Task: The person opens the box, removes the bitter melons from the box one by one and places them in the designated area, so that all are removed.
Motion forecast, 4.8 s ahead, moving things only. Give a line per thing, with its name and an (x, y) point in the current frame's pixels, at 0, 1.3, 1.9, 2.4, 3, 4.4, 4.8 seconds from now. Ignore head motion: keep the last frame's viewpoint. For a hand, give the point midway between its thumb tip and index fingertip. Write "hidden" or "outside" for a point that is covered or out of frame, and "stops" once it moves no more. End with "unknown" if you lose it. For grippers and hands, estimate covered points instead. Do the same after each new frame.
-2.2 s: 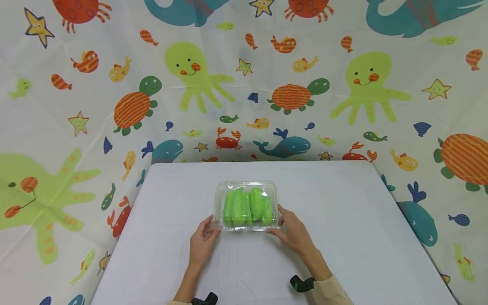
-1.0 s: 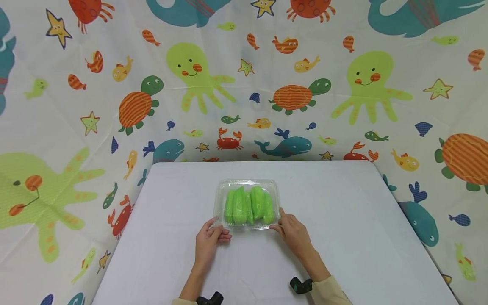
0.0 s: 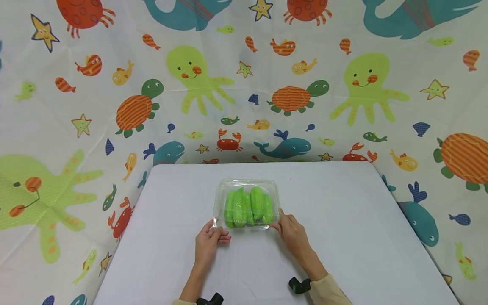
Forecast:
clear plastic clamshell box: (247, 204) (248, 203) (248, 203) (248, 203) (247, 200) (248, 192) (248, 190)
right hand: (271, 220) (276, 212) (276, 207) (277, 195) (276, 181) (272, 177) (271, 177)

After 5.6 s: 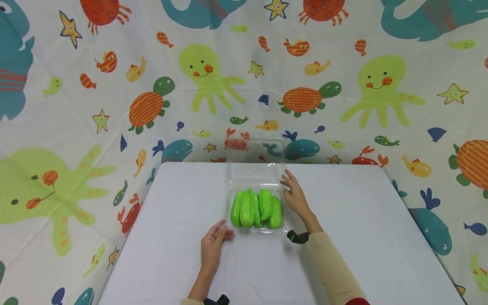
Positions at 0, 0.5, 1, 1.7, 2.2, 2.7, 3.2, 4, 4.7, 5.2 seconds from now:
right hand: (280, 182) (279, 182) (279, 183) (279, 183) (281, 182) (281, 183) (280, 186) (273, 194) (264, 200) (260, 203)

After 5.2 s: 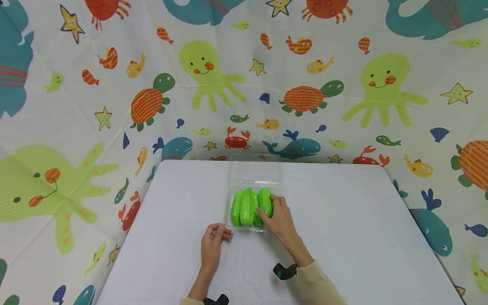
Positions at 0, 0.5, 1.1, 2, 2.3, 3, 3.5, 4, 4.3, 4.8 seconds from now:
short green bitter melon: (265, 203) (265, 203) (264, 204) (265, 202) (268, 199) (292, 195) (302, 200) (302, 205) (300, 206) (297, 207)
right hand: (260, 202) (260, 205) (262, 205) (263, 204) (267, 203) (290, 200) (299, 204) (300, 210) (298, 212) (295, 212)

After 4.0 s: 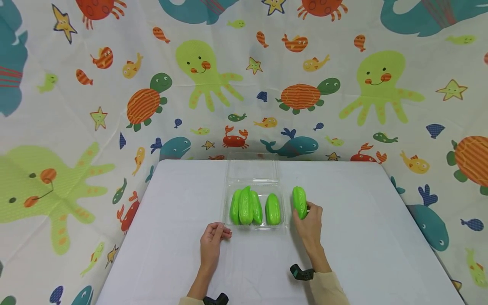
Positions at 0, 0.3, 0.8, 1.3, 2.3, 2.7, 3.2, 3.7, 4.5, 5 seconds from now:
right hand: (298, 208) (296, 210) (294, 210) (293, 209) (294, 210) (297, 206) (292, 200) (276, 199) (262, 205) (253, 206)

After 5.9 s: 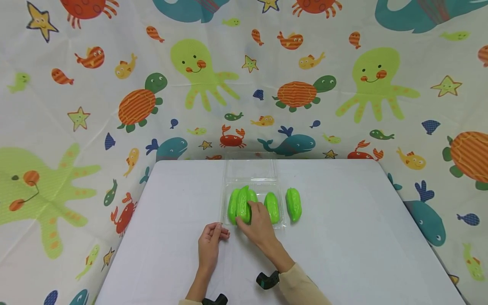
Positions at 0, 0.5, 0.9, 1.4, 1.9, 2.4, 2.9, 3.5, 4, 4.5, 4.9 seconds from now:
long pointed green bitter melon: (243, 205) (243, 204) (243, 205) (244, 204) (247, 203) (252, 200) (258, 198) (270, 196) (284, 194) (294, 195) (301, 195)
right hand: (239, 211) (237, 211) (240, 210) (242, 210) (246, 210) (251, 207) (257, 204) (268, 202) (282, 201) (292, 201) (300, 201)

